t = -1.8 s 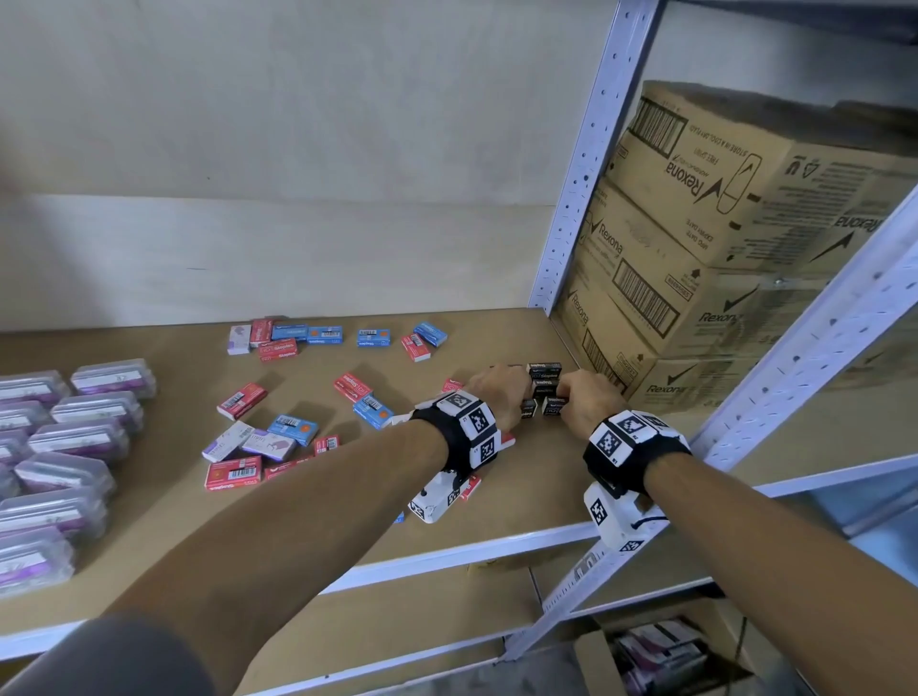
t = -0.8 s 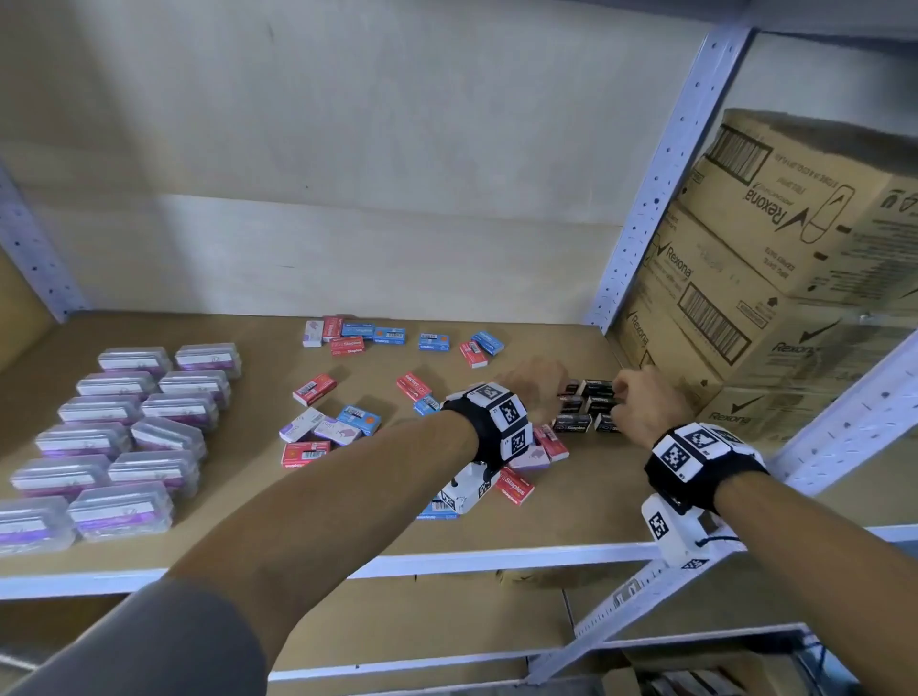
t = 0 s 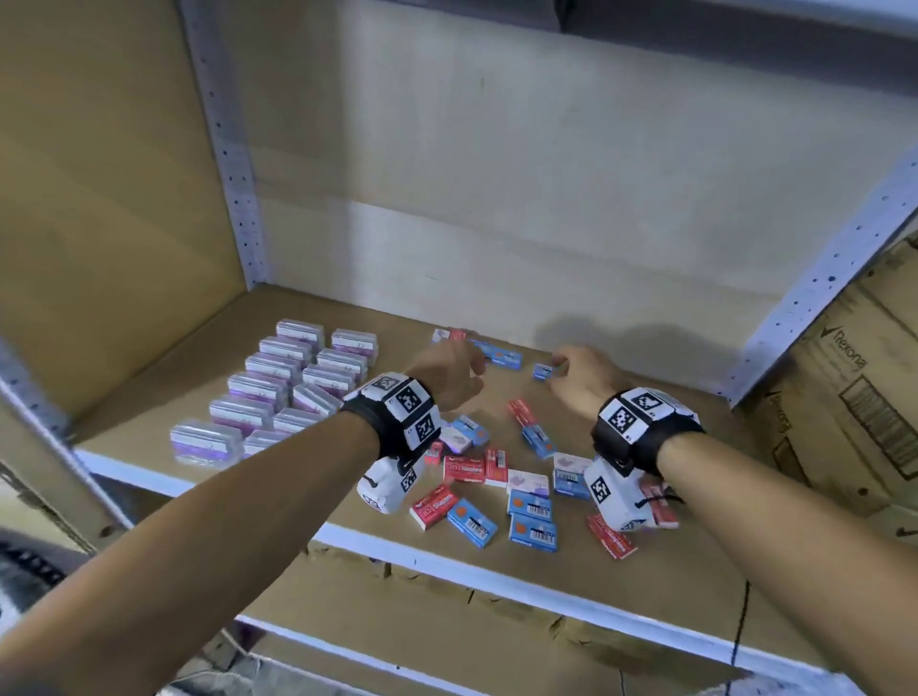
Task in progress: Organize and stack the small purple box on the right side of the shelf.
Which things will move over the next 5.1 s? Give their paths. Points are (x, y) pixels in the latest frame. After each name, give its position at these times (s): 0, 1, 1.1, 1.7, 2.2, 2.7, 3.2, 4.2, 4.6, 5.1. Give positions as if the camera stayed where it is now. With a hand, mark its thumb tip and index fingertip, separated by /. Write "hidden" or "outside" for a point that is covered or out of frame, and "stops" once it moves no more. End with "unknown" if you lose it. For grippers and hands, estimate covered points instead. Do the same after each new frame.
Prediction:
small purple and white box: (440, 336) (435, 336) (433, 335) (433, 334) (438, 346) (507, 364) (600, 395) (752, 564) (750, 573) (756, 577)
small purple and white box: (423, 419) (423, 419) (423, 419) (427, 417) (427, 417) (453, 408) (542, 422) (629, 489) (628, 504) (625, 505)
left hand: (481, 377)/(479, 370) (429, 423)/(415, 411) (437, 454)/(411, 424) (422, 415)/(405, 406) (419, 414)/(413, 413) (437, 410)/(441, 409) (531, 426)/(529, 423) (602, 477)/(611, 487) (624, 504)/(626, 492) (617, 513)/(625, 493)
right hand: (554, 376)/(550, 368) (443, 340)/(444, 342) (443, 341)/(443, 342) (435, 357)/(441, 332) (447, 362)/(444, 351) (518, 366)/(512, 357) (605, 402)/(599, 388) (709, 555)/(713, 548) (705, 561)/(707, 551) (707, 561)/(703, 548)

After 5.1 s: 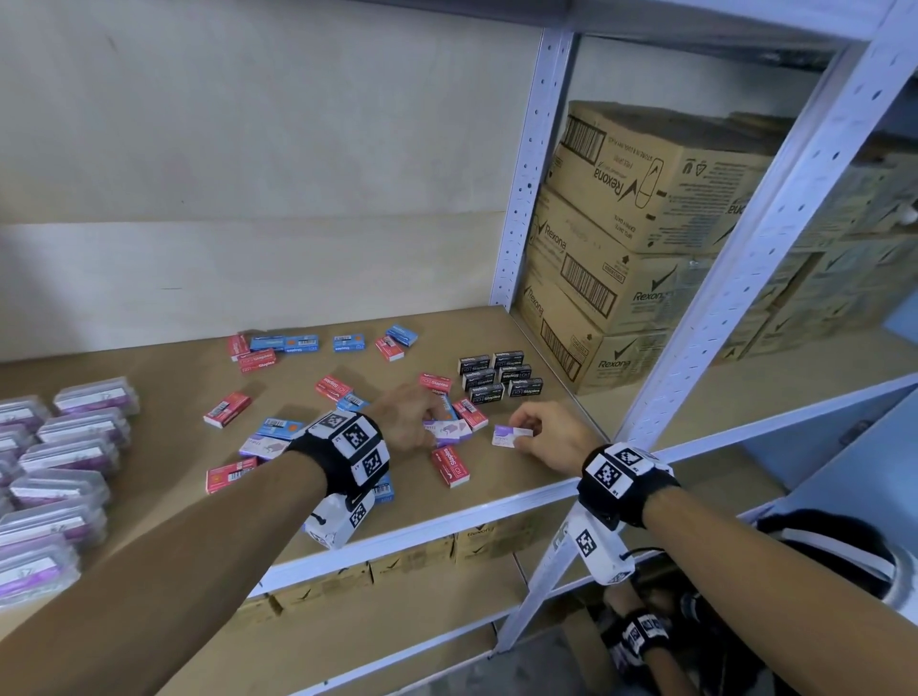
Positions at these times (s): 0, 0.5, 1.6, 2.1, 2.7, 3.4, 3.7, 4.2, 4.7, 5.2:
small purple and white box: (509, 435) (508, 429) (546, 388) (540, 383) (533, 383) (489, 408) stops
small purple and white box: (442, 428) (441, 419) (515, 401) (498, 411) (506, 408) (495, 412) stops
left hand: (438, 437)/(441, 418) (439, 432)/(449, 407) (508, 403)/(504, 403) (485, 408)/(483, 411) (489, 406)/(488, 411) (470, 383)/(471, 383) (410, 380)/(407, 373) (334, 446)/(337, 439) (344, 455)/(330, 445) (345, 464)/(341, 449)
right hand: (515, 439)/(509, 431) (519, 442)/(506, 425) (555, 413)/(540, 405) (552, 406)/(535, 397) (554, 406)/(533, 394) (538, 384)/(532, 369) (470, 377)/(462, 371) (393, 407)/(382, 408) (390, 420)/(375, 418) (386, 425)/(384, 419)

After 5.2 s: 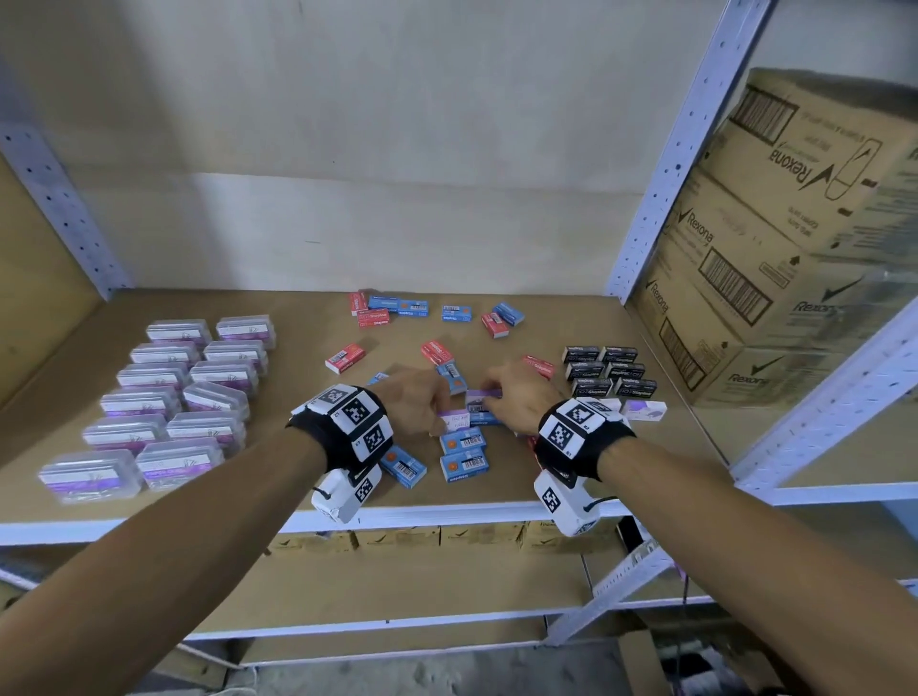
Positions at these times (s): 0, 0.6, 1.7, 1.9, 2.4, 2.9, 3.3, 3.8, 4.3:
small purple and white box: (455, 419) (454, 397) (425, 389) (425, 390) (445, 381) (449, 399) (463, 383) (594, 395) (616, 423)
small purple and white box: (482, 396) (491, 373) (503, 391) (503, 392) (504, 384) (504, 394) (518, 382) (637, 402) (646, 431)
left hand: (444, 428)/(442, 413) (436, 403)/(438, 398) (423, 394)/(423, 392) (423, 395)/(422, 393) (431, 390)/(434, 385) (438, 396)/(443, 392) (451, 380)/(451, 383) (572, 401)/(574, 398) (585, 410)/(586, 419)
right hand: (487, 399)/(484, 393) (496, 378)/(494, 377) (505, 397)/(500, 387) (504, 399)/(501, 389) (509, 395)/(509, 386) (514, 395)/(503, 383) (530, 384)/(517, 375) (647, 406)/(642, 401) (670, 436)/(639, 427)

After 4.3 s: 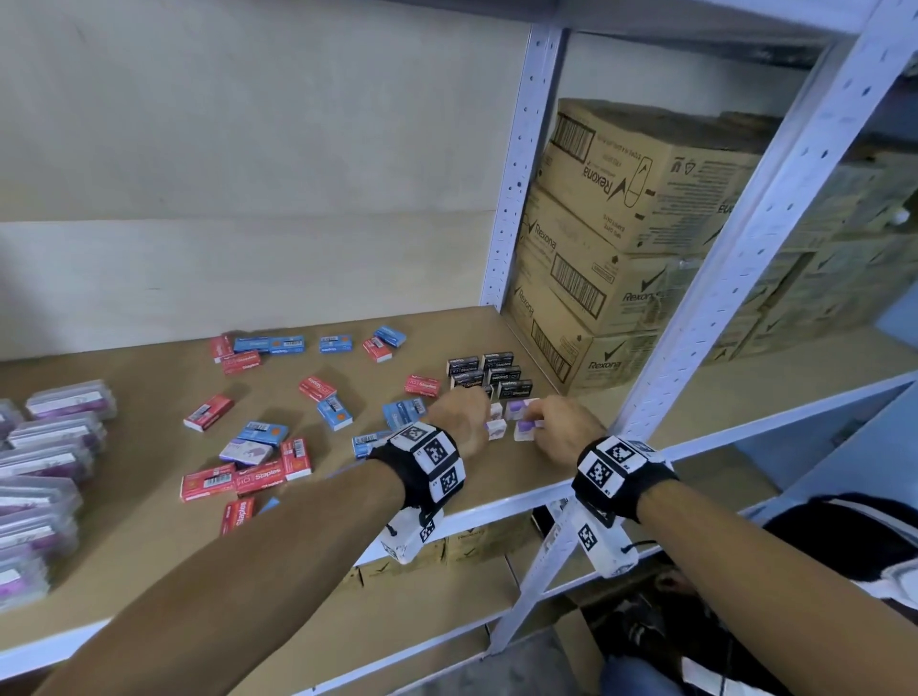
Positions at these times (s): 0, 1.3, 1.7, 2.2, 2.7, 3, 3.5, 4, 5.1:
small purple and white box: (247, 452) (247, 452) (247, 452) (247, 452) (253, 450) (253, 448) (262, 447) (269, 427) (511, 441)
small purple and white box: (417, 443) (417, 443) (417, 443) (417, 443) (413, 442) (413, 441) (407, 440) (410, 426) (537, 436)
left hand: (468, 420)/(472, 429) (449, 394)/(448, 397) (356, 387)/(355, 379) (245, 446)/(249, 430) (247, 455)/(242, 438) (252, 454)/(246, 437) (261, 453)/(263, 445) (268, 436)/(264, 429) (509, 439)/(494, 445)
right hand: (546, 429)/(520, 427) (522, 398)/(512, 386) (452, 407)/(441, 400) (429, 435)/(406, 431) (425, 434)/(408, 433) (422, 439)/(409, 430) (414, 440)/(405, 433) (418, 426)/(407, 419) (553, 433)/(536, 434)

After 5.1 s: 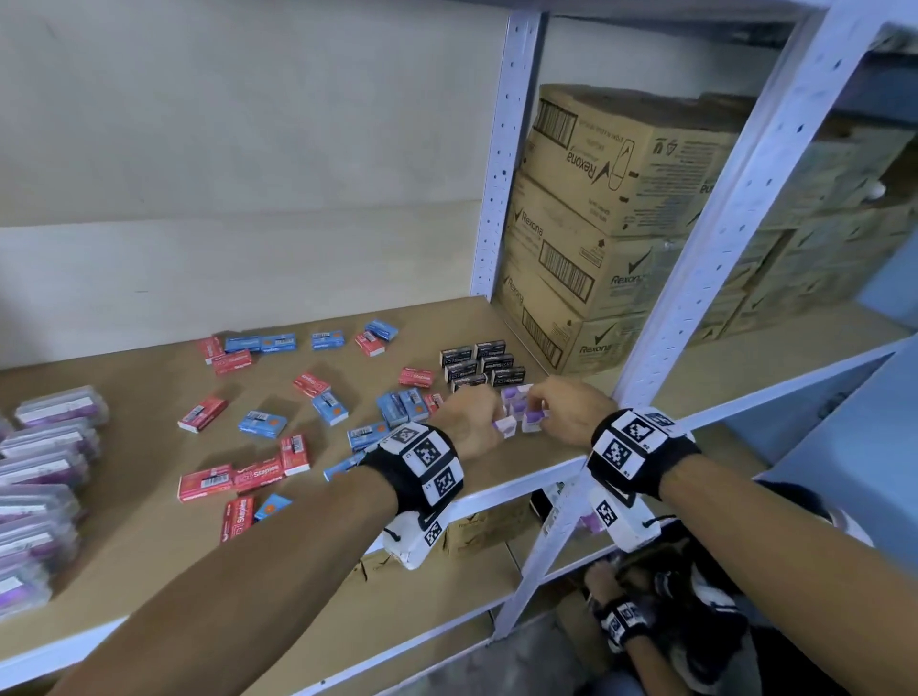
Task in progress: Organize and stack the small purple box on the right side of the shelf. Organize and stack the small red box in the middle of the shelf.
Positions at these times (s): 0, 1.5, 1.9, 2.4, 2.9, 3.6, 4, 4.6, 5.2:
small red staples box: (212, 349) (212, 349) (212, 349) (212, 349) (212, 349) (212, 349) (212, 347) (219, 365) (225, 383)
small red staples box: (232, 362) (232, 362) (232, 362) (232, 362) (232, 362) (232, 362) (230, 361) (237, 362) (253, 372)
left hand: (505, 425)/(490, 432) (496, 429)/(496, 430) (493, 403)/(481, 405) (352, 370)/(345, 370) (213, 352)/(225, 363) (188, 335)/(208, 330) (194, 342)/(216, 338) (209, 348)/(210, 343) (207, 360)/(208, 365)
right hand: (548, 417)/(531, 418) (547, 421)/(531, 423) (528, 398)/(522, 390) (422, 370)/(427, 367) (349, 359)/(348, 363) (273, 363)/(271, 372) (256, 363)/(232, 366) (246, 354)/(238, 361) (277, 368)/(268, 368)

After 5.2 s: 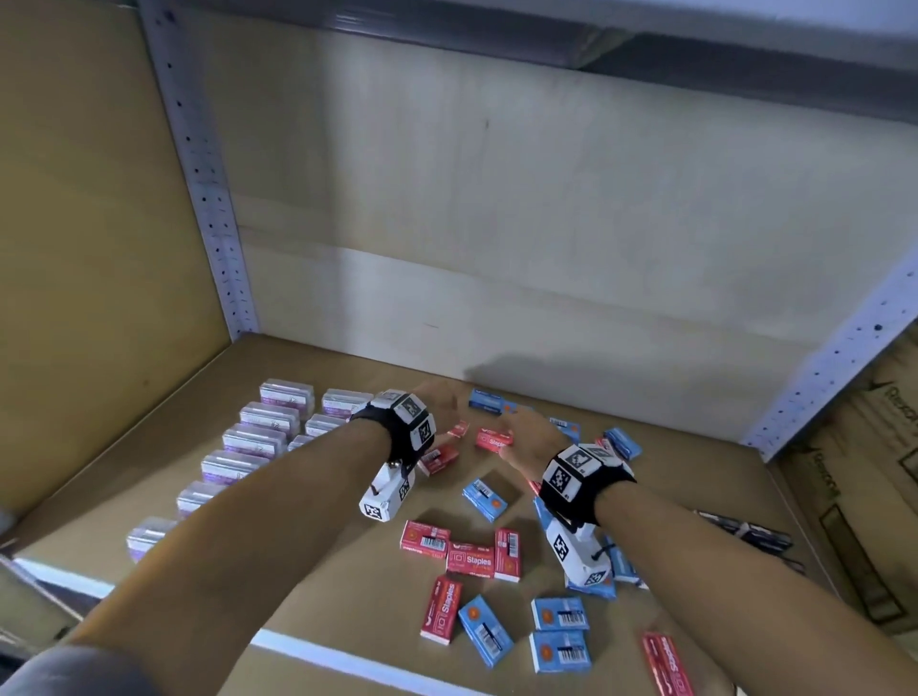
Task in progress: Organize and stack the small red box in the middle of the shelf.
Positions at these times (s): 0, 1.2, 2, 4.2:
small red staples box: (458, 431) (434, 430) stops
small red staples box: (493, 441) (469, 440) stops
small red staples box: (425, 540) (425, 540) (425, 540) (459, 519)
left hand: (457, 407)/(453, 410) (428, 435)/(425, 418) (419, 418)/(433, 395) (420, 454)/(428, 439)
right hand: (512, 442)/(509, 445) (490, 433)/(479, 432) (490, 434)/(483, 416) (470, 529)/(465, 529)

